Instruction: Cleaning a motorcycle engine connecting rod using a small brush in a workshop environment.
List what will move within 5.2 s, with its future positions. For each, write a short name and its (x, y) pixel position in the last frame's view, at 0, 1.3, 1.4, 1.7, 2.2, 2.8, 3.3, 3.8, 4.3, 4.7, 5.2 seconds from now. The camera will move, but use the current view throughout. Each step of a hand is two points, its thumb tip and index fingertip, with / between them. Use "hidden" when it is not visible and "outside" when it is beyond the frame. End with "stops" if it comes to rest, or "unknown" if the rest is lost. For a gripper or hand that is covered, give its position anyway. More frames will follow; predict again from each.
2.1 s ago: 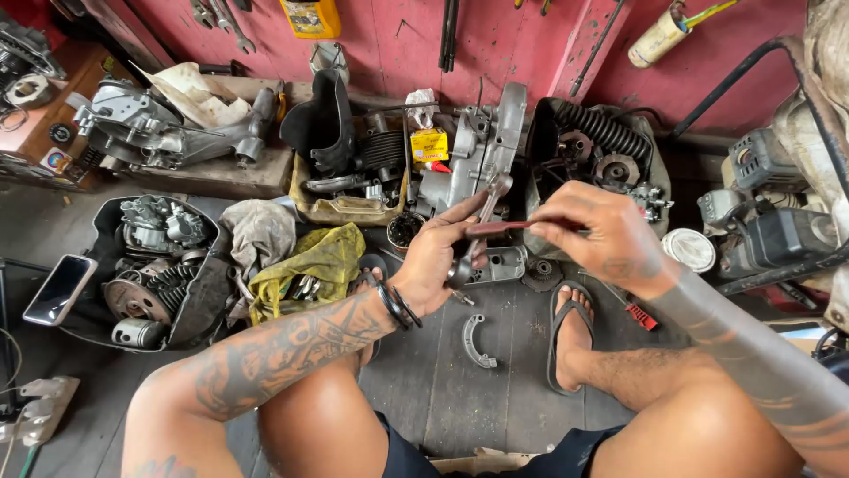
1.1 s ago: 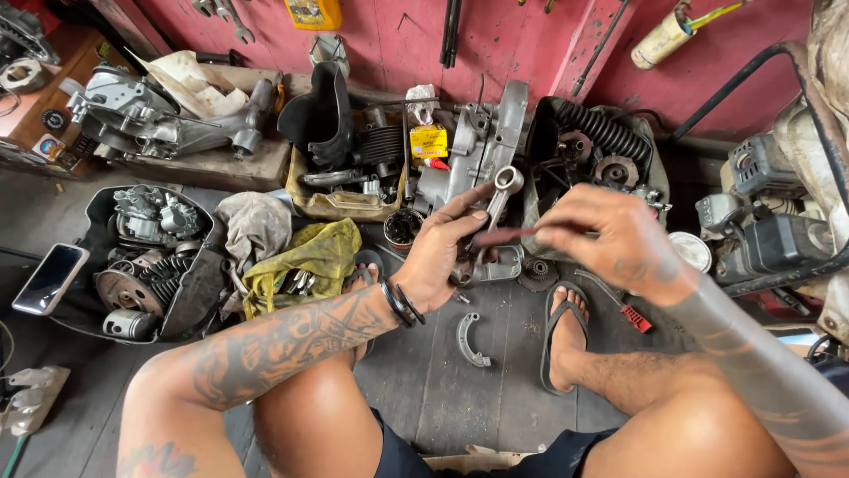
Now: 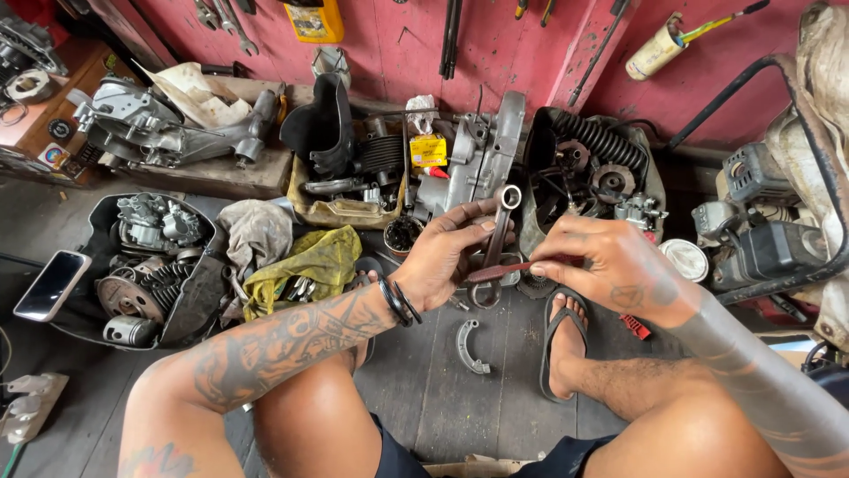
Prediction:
metal connecting rod: (496, 244) (480, 234) (481, 236) (481, 236) (479, 235) (480, 234) (477, 235) (479, 236) (480, 233) (479, 231) (485, 236)
small red brush: (528, 266) (542, 243) (528, 278) (530, 260) (534, 253) (532, 250) (524, 280) (523, 278) (539, 254) (533, 258) (516, 279)
left hand: (494, 227)/(500, 207) (477, 212)/(486, 196) (483, 213)/(490, 196) (479, 209)/(484, 190) (476, 211)/(482, 192) (476, 214)/(480, 196) (474, 212)/(478, 194) (477, 213)/(482, 195) (476, 212)/(482, 194) (471, 207)/(475, 193) (480, 211)/(482, 200)
right hand: (539, 267)/(531, 261) (546, 252)/(534, 246) (533, 278)/(521, 269) (538, 258)/(529, 252) (539, 254)/(534, 247) (539, 252)/(529, 246) (529, 282)/(519, 278) (529, 277)/(522, 274) (545, 261)/(535, 258) (542, 263)/(538, 255) (521, 282)/(520, 276)

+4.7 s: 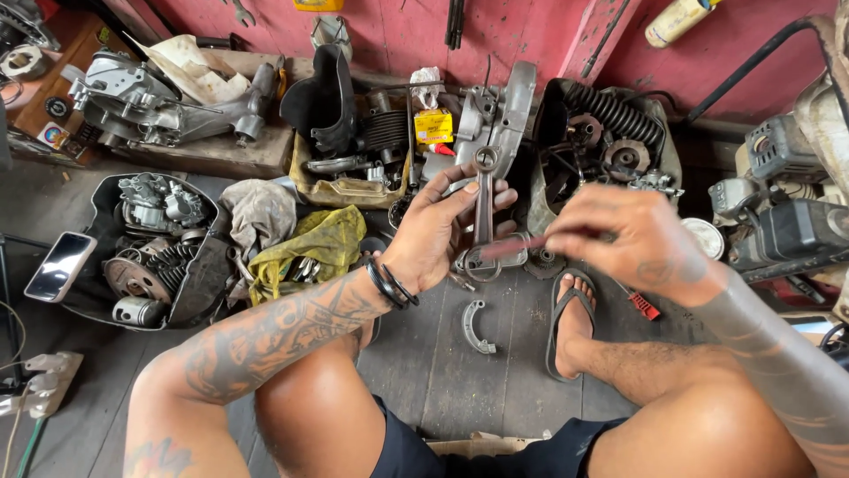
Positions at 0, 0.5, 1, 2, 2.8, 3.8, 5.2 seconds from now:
metal connecting rod: (484, 211) (490, 216) (494, 226) (505, 235) (495, 247) (500, 251) (507, 239)
small red brush: (541, 240) (523, 263) (540, 221) (568, 188) (551, 210) (551, 205) (558, 215)
left hand: (476, 187)/(480, 172) (486, 190)/(487, 178) (489, 204)/(506, 183) (509, 220)/(526, 192) (509, 230)/(508, 193) (518, 244)/(526, 208) (506, 238)/(527, 188)
right hand: (551, 245)/(547, 237) (529, 265)/(527, 259) (547, 227)/(544, 217) (577, 190)/(572, 184) (563, 210)/(556, 207) (559, 212)/(561, 197) (570, 221)/(568, 211)

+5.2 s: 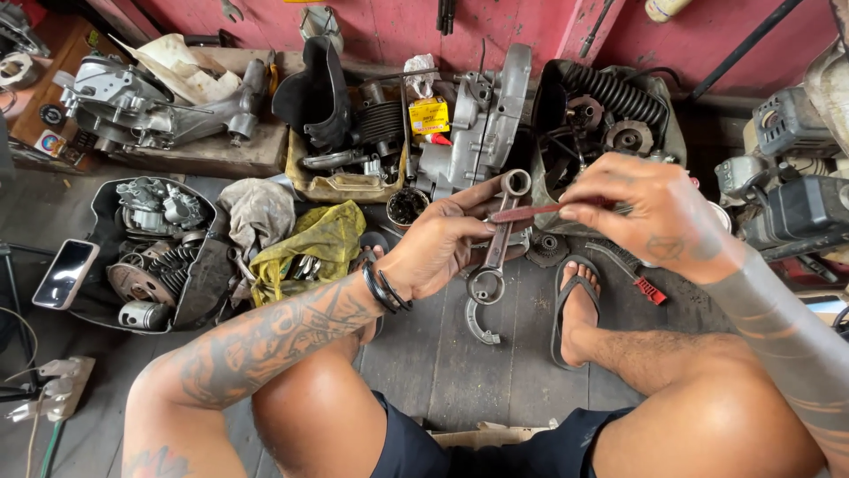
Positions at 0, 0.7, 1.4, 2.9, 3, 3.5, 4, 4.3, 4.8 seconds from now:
metal connecting rod: (500, 235) (514, 232) (503, 264) (515, 275) (495, 261) (461, 263) (461, 266) (465, 286) (467, 291)
small red brush: (552, 208) (569, 216) (601, 258) (591, 242) (572, 218) (538, 202) (563, 220) (535, 271) (530, 250)
left hand: (498, 234)/(520, 181) (491, 201)/(526, 185) (499, 275)/(507, 207) (475, 358)/(470, 244) (420, 337)/(468, 207) (370, 251)/(486, 209) (429, 254)/(464, 204) (423, 295)/(447, 208) (397, 316)/(447, 216)
right hand: (564, 215)/(562, 204) (579, 223)/(581, 209) (604, 261)/(605, 251) (570, 245)/(556, 226) (552, 220)/(537, 206) (507, 214)/(488, 206) (569, 227)/(527, 203) (541, 275)/(537, 264) (533, 243)/(533, 242)

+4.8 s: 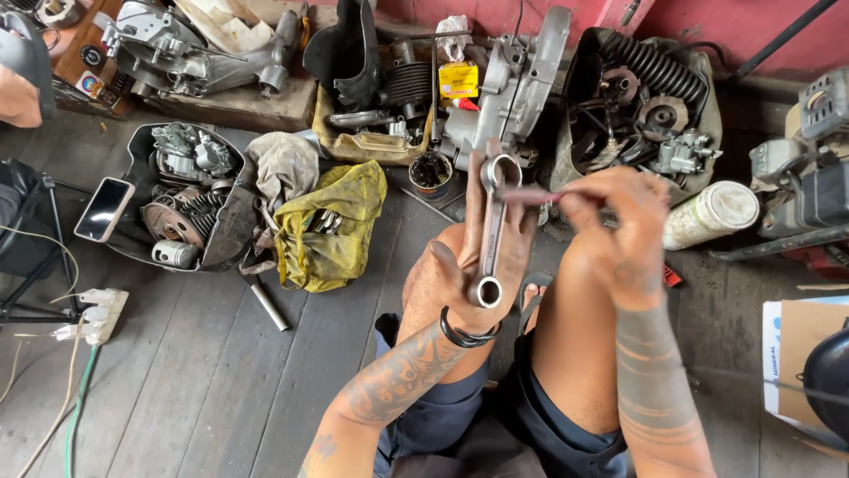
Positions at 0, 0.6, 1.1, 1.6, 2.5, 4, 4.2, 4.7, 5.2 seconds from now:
metal connecting rod: (494, 232) (482, 221) (491, 216) (485, 214) (476, 204) stops
small red brush: (558, 198) (546, 188) (550, 189) (548, 197) (509, 232) (554, 185) (543, 200) (537, 204) (513, 219)
left hand: (426, 248)/(480, 160) (424, 233)/(469, 150) (424, 223)/(480, 142) (418, 218)/(478, 142) (416, 211)/(463, 140) (420, 207)/(479, 153) (419, 206)/(468, 150) (417, 207)/(472, 153) (426, 195)/(493, 147)
right hand: (563, 192)/(562, 191) (555, 188)/(549, 190) (559, 188)/(554, 189) (553, 195)/(552, 192) (505, 233)/(506, 233) (549, 184)/(553, 185) (525, 199)/(535, 197) (522, 208)/(531, 202) (502, 224)/(504, 219)

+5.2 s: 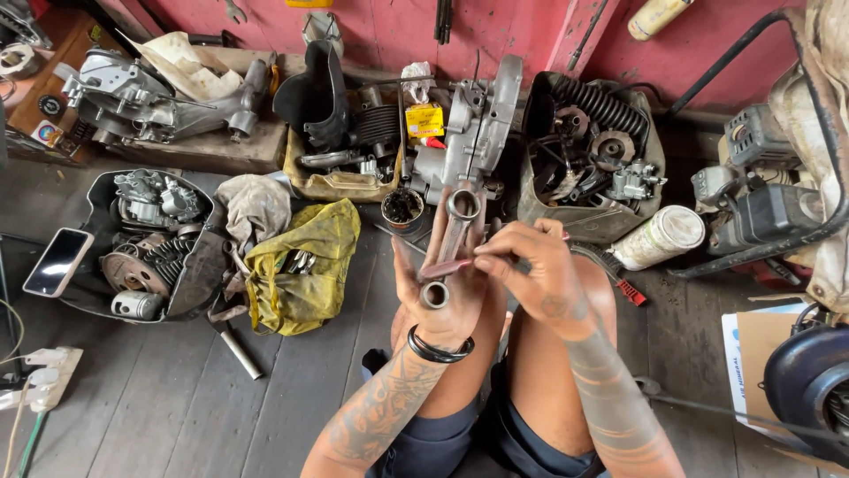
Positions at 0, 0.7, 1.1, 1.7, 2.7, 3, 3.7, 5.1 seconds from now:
small red brush: (484, 256) (521, 227) (498, 237) (514, 215) (509, 231) (514, 219) (478, 254) (495, 246)
left hand: (400, 238)/(462, 188) (404, 235)/(467, 189) (389, 231)/(459, 179) (392, 237)/(453, 187) (382, 242)/(437, 182) (398, 240)/(457, 191) (406, 225)/(464, 183) (420, 255)/(415, 203)
right hand: (474, 262)/(476, 257) (503, 230)/(514, 226) (493, 242)/(500, 237) (513, 214)/(518, 212) (491, 232)/(496, 229) (507, 221)/(510, 222) (470, 259)/(474, 259) (480, 249)/(487, 247)

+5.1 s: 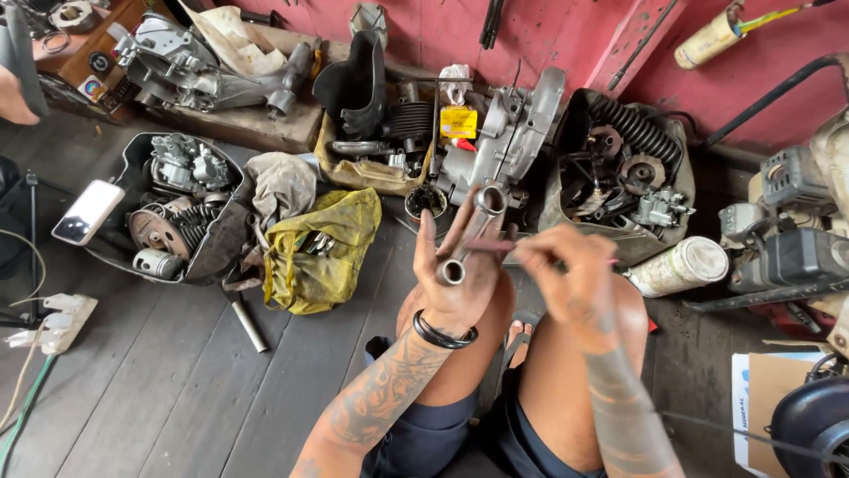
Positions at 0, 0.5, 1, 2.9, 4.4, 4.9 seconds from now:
metal connecting rod: (471, 235) (464, 236) (457, 229) (455, 115) (494, 133) (501, 141)
small red brush: (527, 250) (510, 259) (673, 175) outside (551, 135) (538, 160)
left hand: (454, 248)/(452, 198) (429, 216)/(491, 185) (445, 217)/(477, 187) (465, 129)/(465, 46) (447, 86)/(510, 102) (452, 97)/(513, 113)
right hand: (511, 251)/(518, 250) (497, 263)/(502, 260) (682, 185)/(674, 188) outside (546, 144)/(544, 147) (539, 159)/(538, 163)

